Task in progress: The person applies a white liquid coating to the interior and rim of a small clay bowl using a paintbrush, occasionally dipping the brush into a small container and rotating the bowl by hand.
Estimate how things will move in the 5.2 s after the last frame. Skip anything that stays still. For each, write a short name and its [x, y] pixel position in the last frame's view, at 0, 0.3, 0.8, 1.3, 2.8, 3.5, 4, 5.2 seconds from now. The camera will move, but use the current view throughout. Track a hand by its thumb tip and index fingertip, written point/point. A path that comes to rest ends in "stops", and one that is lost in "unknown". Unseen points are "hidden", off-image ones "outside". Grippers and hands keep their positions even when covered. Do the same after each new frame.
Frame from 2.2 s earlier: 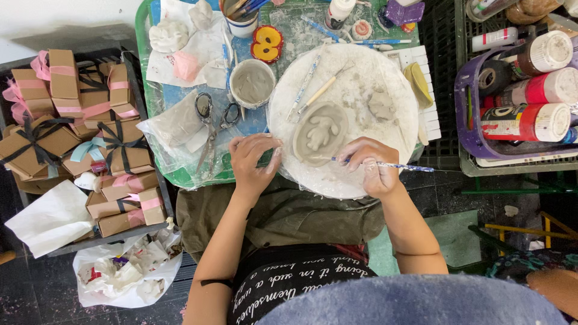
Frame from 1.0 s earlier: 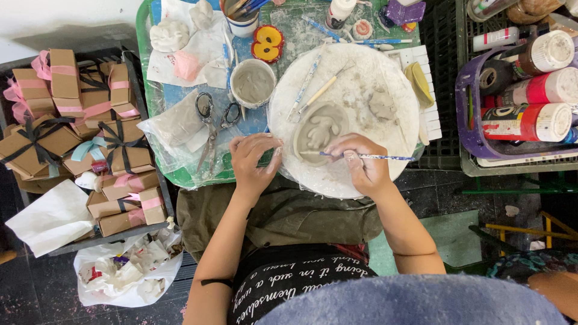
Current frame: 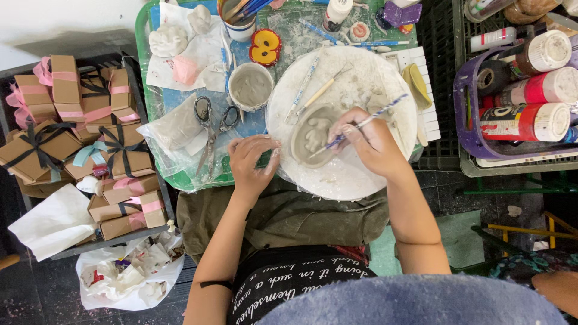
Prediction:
blue and white paintbrush: [359, 125] [318, 119] [349, 117] [340, 108] [403, 140] [400, 140] [401, 138] [399, 132]
left hand: [276, 150]/[275, 146] [276, 149]/[276, 145] [276, 149]/[276, 144] [291, 171]/[278, 145] [303, 167]/[290, 139] [304, 167]/[289, 138] [303, 168]/[288, 140] [301, 128]/[297, 109]
right hand: [345, 127]/[340, 130] [307, 134]/[304, 134] [329, 119]/[325, 131] [321, 108]/[316, 119] [398, 132]/[404, 125] [391, 130]/[398, 124] [395, 126]/[401, 122] [390, 123]/[395, 117]

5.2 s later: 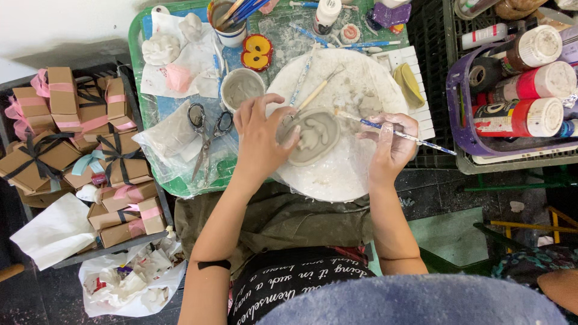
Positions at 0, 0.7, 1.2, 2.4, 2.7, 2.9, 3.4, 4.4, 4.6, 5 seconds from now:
left hand: [297, 132]/[293, 114] [295, 133]/[294, 121] [274, 148]/[279, 140] [254, 143]/[253, 140] [257, 145]/[260, 140] [288, 164]/[285, 150] [322, 162]/[320, 155] [283, 163]/[276, 150] [284, 163]/[275, 140] [279, 159]/[276, 141]

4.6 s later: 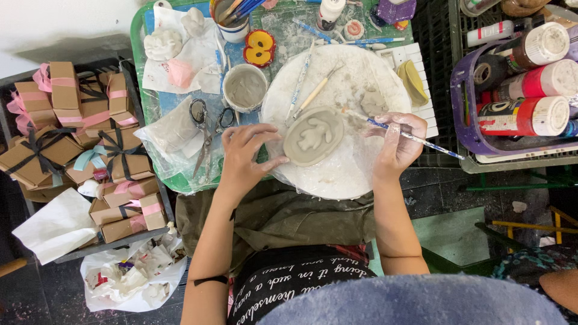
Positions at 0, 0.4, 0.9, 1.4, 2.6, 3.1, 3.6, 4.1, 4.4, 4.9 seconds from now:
blue and white paintbrush: [405, 135] [404, 133] [404, 135] [372, 142] [351, 141] [364, 121] [361, 148] [388, 152] [400, 141] [364, 147]
left hand: [286, 162]/[277, 139] [281, 158]/[279, 140] [279, 143]/[277, 136] [317, 184]/[297, 118] [314, 176]/[299, 119] stops
right hand: [394, 124]/[399, 117] [395, 123]/[400, 116] [393, 123]/[395, 117] [353, 135]/[351, 124] [340, 138]/[325, 127] [342, 121]/[343, 111] [336, 137]/[326, 130] [351, 130]/[349, 128] [372, 126]/[379, 121] [339, 131]/[336, 124]

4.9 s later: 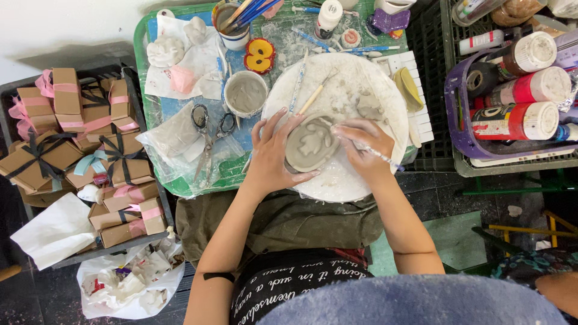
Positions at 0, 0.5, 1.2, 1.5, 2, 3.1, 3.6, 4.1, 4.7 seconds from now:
small grey clay bowl: [312, 144] [311, 144] [312, 143] [316, 142] [277, 135] [287, 152] [288, 150] [295, 136] [219, 149]
blue and white paintbrush: [365, 148] [361, 147] [386, 157] [406, 147] [406, 152] [387, 144] [427, 133] [373, 154] [370, 79]
left hand: [314, 175]/[300, 119] [314, 175]/[299, 120] [316, 178]/[300, 119] [322, 167]/[305, 114] [299, 156]/[249, 122] [310, 167]/[262, 156] [310, 172]/[258, 150] [317, 152]/[271, 116] [248, 155]/[177, 145]
right hand: [340, 133]/[337, 126] [335, 137]/[337, 130] [364, 132]/[362, 129] [394, 133]/[405, 121] [395, 135]/[402, 125] [363, 130]/[376, 124] [402, 125]/[405, 116] [362, 152]/[364, 149] [353, 84]/[360, 76]

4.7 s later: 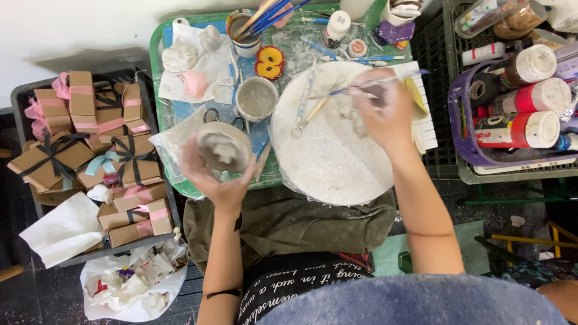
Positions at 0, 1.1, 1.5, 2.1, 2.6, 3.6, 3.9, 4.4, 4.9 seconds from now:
small grey clay bowl: [223, 150] [249, 149] [273, 148] [286, 149] [292, 148] [296, 149] stops
blue and white paintbrush: [370, 85] [296, 88] [382, 155] [356, 167] [346, 171] [364, 166] [361, 169] [355, 166] [356, 160]
left hand: [251, 157]/[183, 145] [272, 157]/[221, 144] [287, 160]/[261, 145] [293, 165]/[277, 144] [299, 166]/[283, 145] [302, 165]/[284, 150] [300, 166]/[286, 150] [305, 170]/[280, 149] [304, 171]/[280, 147]
right hand: [354, 90]/[361, 81] [286, 97]/[286, 90] [365, 151]/[374, 142] [337, 162]/[344, 157] [332, 164]/[333, 162] [349, 160]/[352, 157] [343, 161]/[343, 157] [339, 159]/[343, 155] [339, 155]/[339, 150]

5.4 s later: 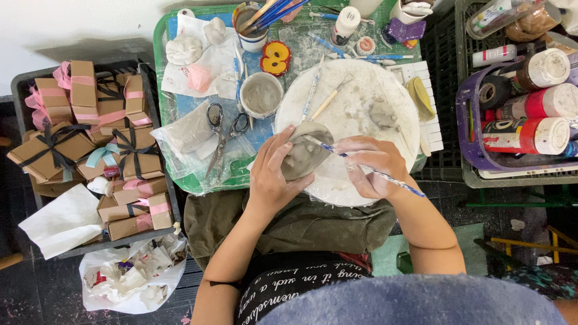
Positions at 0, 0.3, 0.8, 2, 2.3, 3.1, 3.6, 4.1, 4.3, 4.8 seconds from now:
blue and white paintbrush: [365, 167] [375, 163] [377, 162] [369, 172] [381, 166] [373, 156] [371, 160] [361, 170] [370, 171] [370, 159]
left hand: [312, 173]/[290, 144] [312, 171]/[287, 142] [309, 170]/[282, 140] [311, 166]/[277, 142] [309, 164]/[277, 141] [311, 167]/[282, 142] [310, 167]/[285, 140] [313, 166]/[290, 143] [312, 166]/[289, 143] [311, 170]/[283, 136]
right hand: [350, 160]/[354, 155] [359, 158]/[363, 151] [360, 157]/[364, 151] [355, 163]/[361, 158] [364, 161]/[365, 154] [354, 151]/[359, 144] [352, 152]/[356, 145] [344, 159]/[345, 152] [351, 162]/[358, 156] [355, 159]/[360, 152]

